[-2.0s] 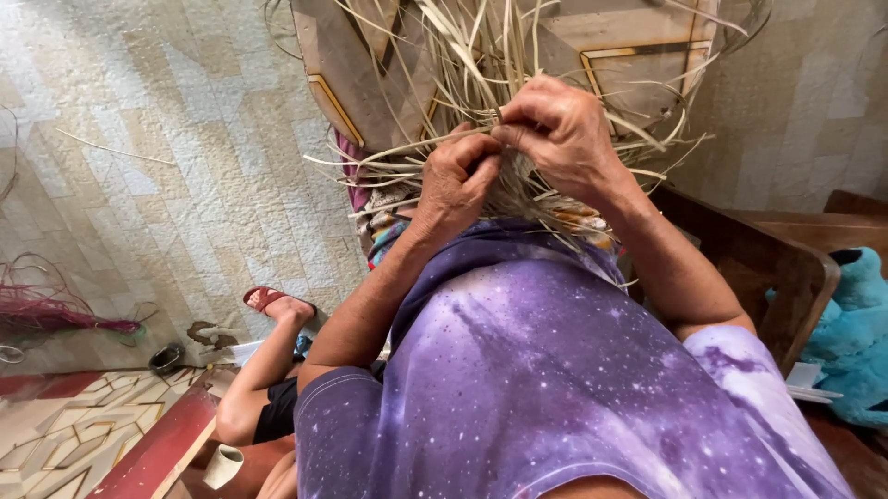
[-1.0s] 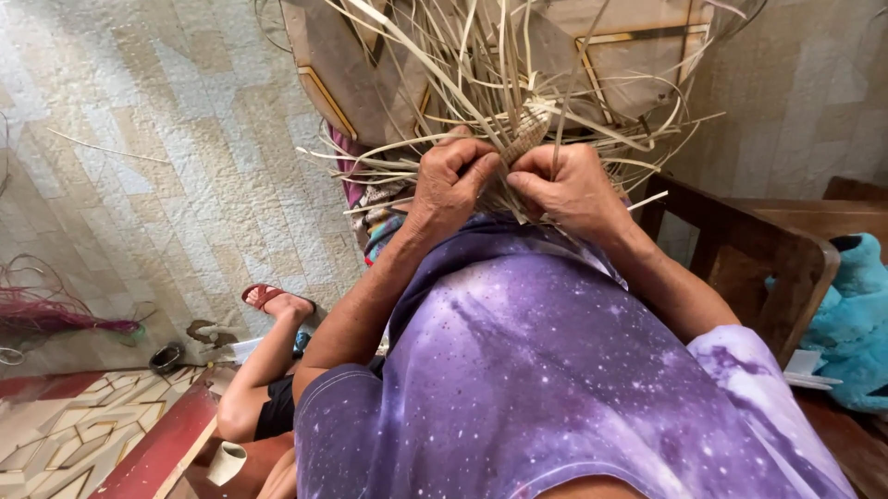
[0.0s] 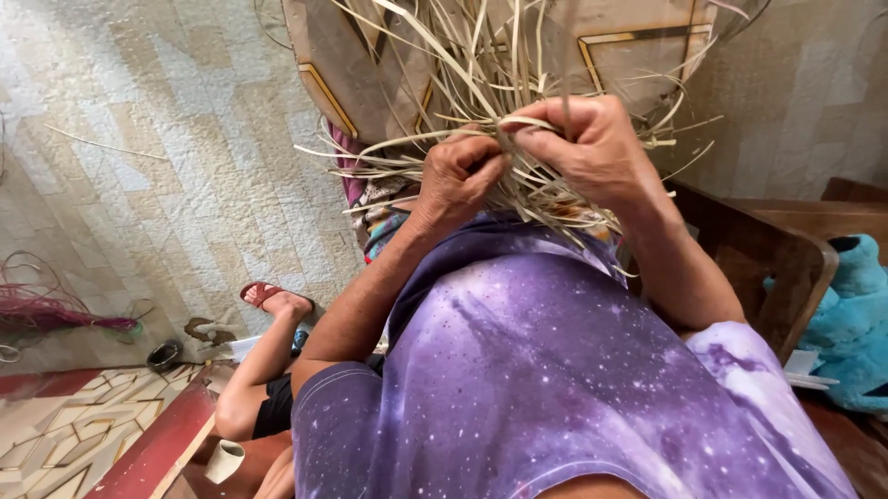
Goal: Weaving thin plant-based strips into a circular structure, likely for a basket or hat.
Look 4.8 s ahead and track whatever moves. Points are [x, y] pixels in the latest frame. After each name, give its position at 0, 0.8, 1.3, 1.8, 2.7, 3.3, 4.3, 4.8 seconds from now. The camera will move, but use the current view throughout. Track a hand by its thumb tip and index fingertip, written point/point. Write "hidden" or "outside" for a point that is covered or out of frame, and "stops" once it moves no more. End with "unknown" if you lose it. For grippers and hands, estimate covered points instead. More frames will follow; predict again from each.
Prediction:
left hand: [507, 158]/[503, 160] [505, 149]/[504, 160] [511, 154]/[509, 158] [506, 147]/[506, 149] [515, 148]/[518, 146] [509, 147]/[508, 152] [507, 144]/[503, 156] [509, 146]/[509, 141]
right hand: [519, 145]/[505, 123] [524, 183]/[522, 176] [539, 180]/[535, 169] [539, 178]/[528, 178] [521, 134]/[515, 117] [532, 183]/[540, 182] [535, 149]/[526, 115] [523, 131]/[516, 130]

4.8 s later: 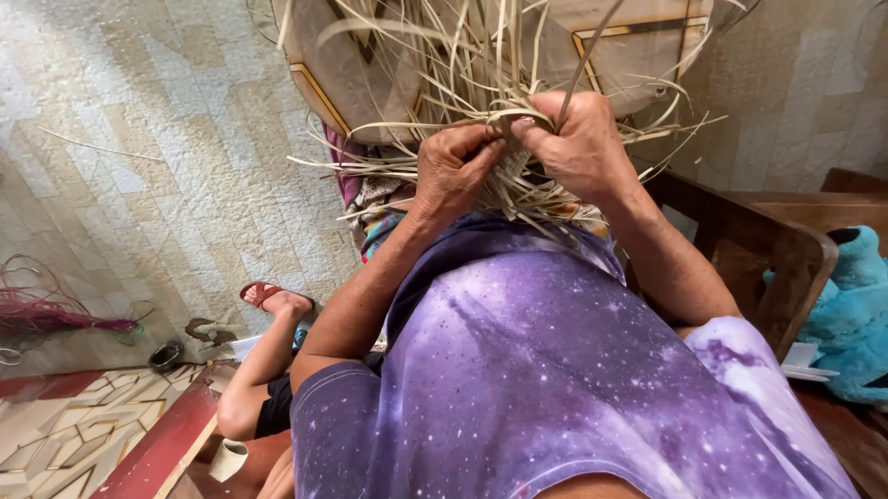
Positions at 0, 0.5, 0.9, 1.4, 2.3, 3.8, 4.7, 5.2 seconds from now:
partly woven straw piece with loose strips: [511, 141] [506, 139] [514, 133] [518, 135] [516, 145] [529, 134] [513, 118] [511, 121]
left hand: [505, 144]/[505, 139] [499, 143]/[498, 146] [509, 135]/[501, 145] [509, 139]/[503, 146] [391, 61]/[290, 35] [518, 151]/[511, 144] [523, 119]/[507, 127] [517, 113]/[508, 118]
right hand: [519, 129]/[512, 128] [509, 156]/[512, 150] [596, 145]/[638, 76] [510, 194]/[532, 158] [530, 192]/[536, 201] outside [526, 123]/[508, 107] [478, 169]/[479, 167]

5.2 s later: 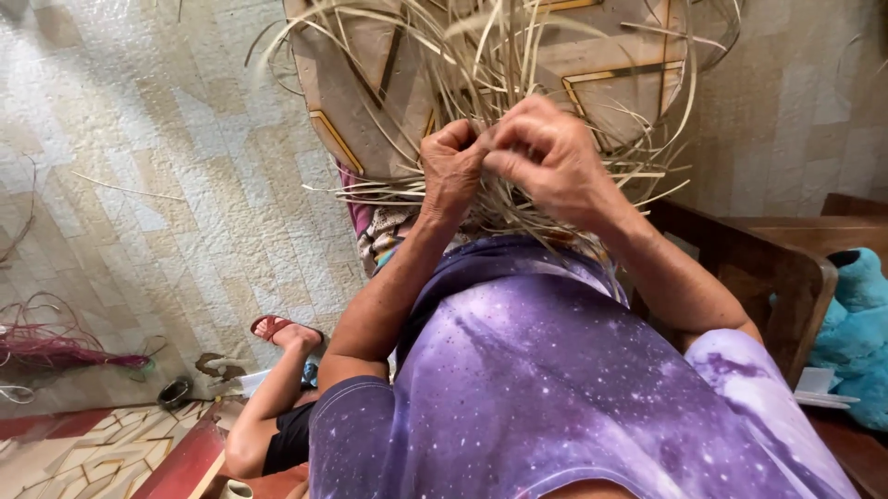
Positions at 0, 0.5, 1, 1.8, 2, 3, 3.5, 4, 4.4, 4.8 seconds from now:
left hand: [508, 138]/[501, 143] [488, 123]/[490, 143] [481, 177]/[469, 187] [479, 173]/[476, 177] [480, 173]/[477, 176] [310, 160]/[295, 161] [471, 148]/[454, 156] [472, 174]/[474, 174] [469, 171]/[476, 163] [481, 174]/[485, 166]
right hand: [473, 186]/[474, 185] [530, 138]/[538, 101] [522, 143]/[533, 97] [516, 152]/[529, 122] [517, 151]/[531, 121] [518, 145]/[533, 116] [511, 151]/[524, 121] [510, 154]/[520, 123] [512, 153]/[523, 123] [522, 138]/[529, 119]

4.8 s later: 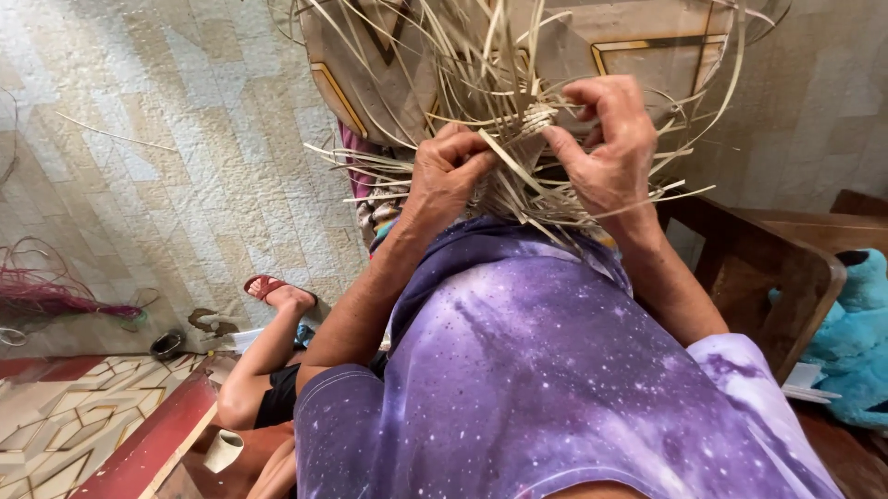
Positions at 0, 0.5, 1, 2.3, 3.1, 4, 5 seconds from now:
partly woven straw piece with loose strips: [516, 136] [517, 142] [523, 140] [528, 148] stops
left hand: [497, 159]/[502, 150] [503, 161]/[512, 153] [513, 157]/[514, 155] [515, 164]/[510, 166] [517, 152]/[516, 156] stops
right hand: [546, 123]/[557, 102] [515, 139]/[504, 139] [523, 181]/[519, 183] [536, 168]/[530, 119] [527, 169]/[529, 167] [546, 171]/[529, 155] [526, 173]/[529, 165]

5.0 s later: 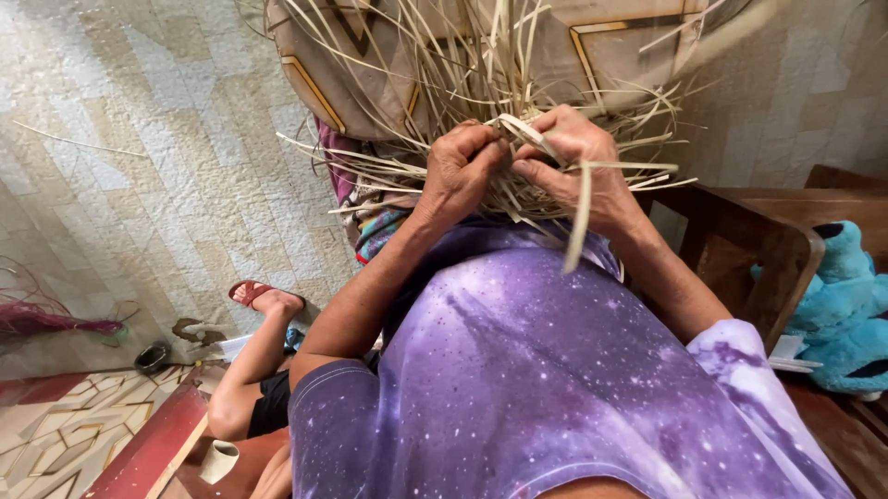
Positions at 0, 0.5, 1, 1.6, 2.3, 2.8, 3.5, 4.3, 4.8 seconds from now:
partly woven straw piece with loose strips: [513, 139] [516, 139] [516, 140] [514, 141] [515, 139] [509, 137] [509, 142] [494, 145] [492, 154]
left hand: [505, 144]/[502, 154] [507, 145]/[496, 159] [505, 144]/[501, 155] [506, 147]/[500, 160] [508, 148]/[512, 138] [503, 146]/[508, 148] [506, 144]/[497, 161] [465, 111]/[467, 119] [348, 53]/[302, 49]
right hand: [512, 165]/[515, 156] [525, 172]/[532, 189] [532, 181]/[524, 171] [531, 151]/[526, 121] [529, 135]/[514, 120] [524, 144]/[526, 142] [656, 317]/[739, 218] [512, 214]/[519, 221] [507, 214]/[520, 212]

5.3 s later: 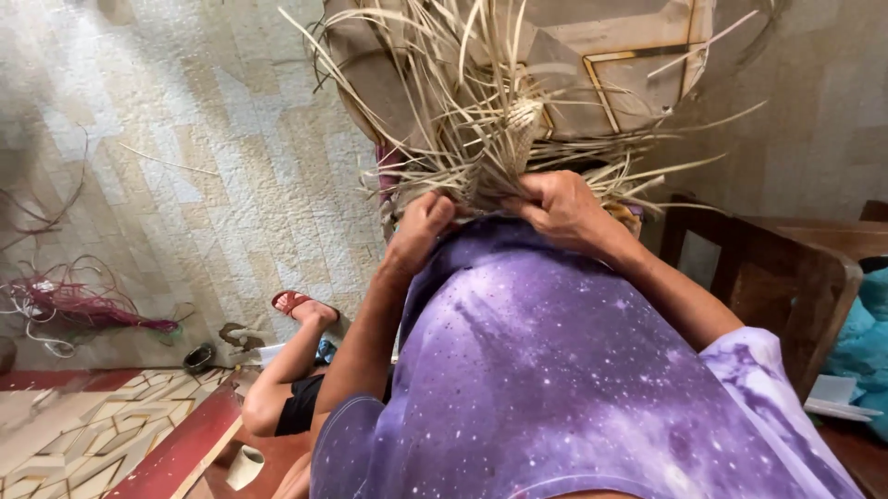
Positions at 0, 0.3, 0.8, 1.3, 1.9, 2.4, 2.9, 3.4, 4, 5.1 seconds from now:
partly woven straw piece with loose strips: [502, 136] [477, 179] [509, 104] [505, 62] [561, 80] [580, 97] [531, 84] [530, 79] [540, 71] [534, 65]
left hand: [453, 203]/[454, 215] [376, 84]/[417, 60] outside [379, 47]/[369, 38] [517, 93]/[521, 69] [555, 108]/[560, 97] [499, 105]/[492, 85] [528, 92]/[509, 85] [547, 82]/[532, 80] [540, 86]/[532, 63]
right hand: [501, 212]/[526, 214] [488, 236]/[504, 235] [513, 153]/[527, 166] [498, 138]/[512, 133] [527, 148]/[551, 153] [561, 169]/[577, 167] [522, 141]/[540, 139] [526, 139]/[540, 136] [530, 150]/[559, 147] [550, 55]/[535, 65]

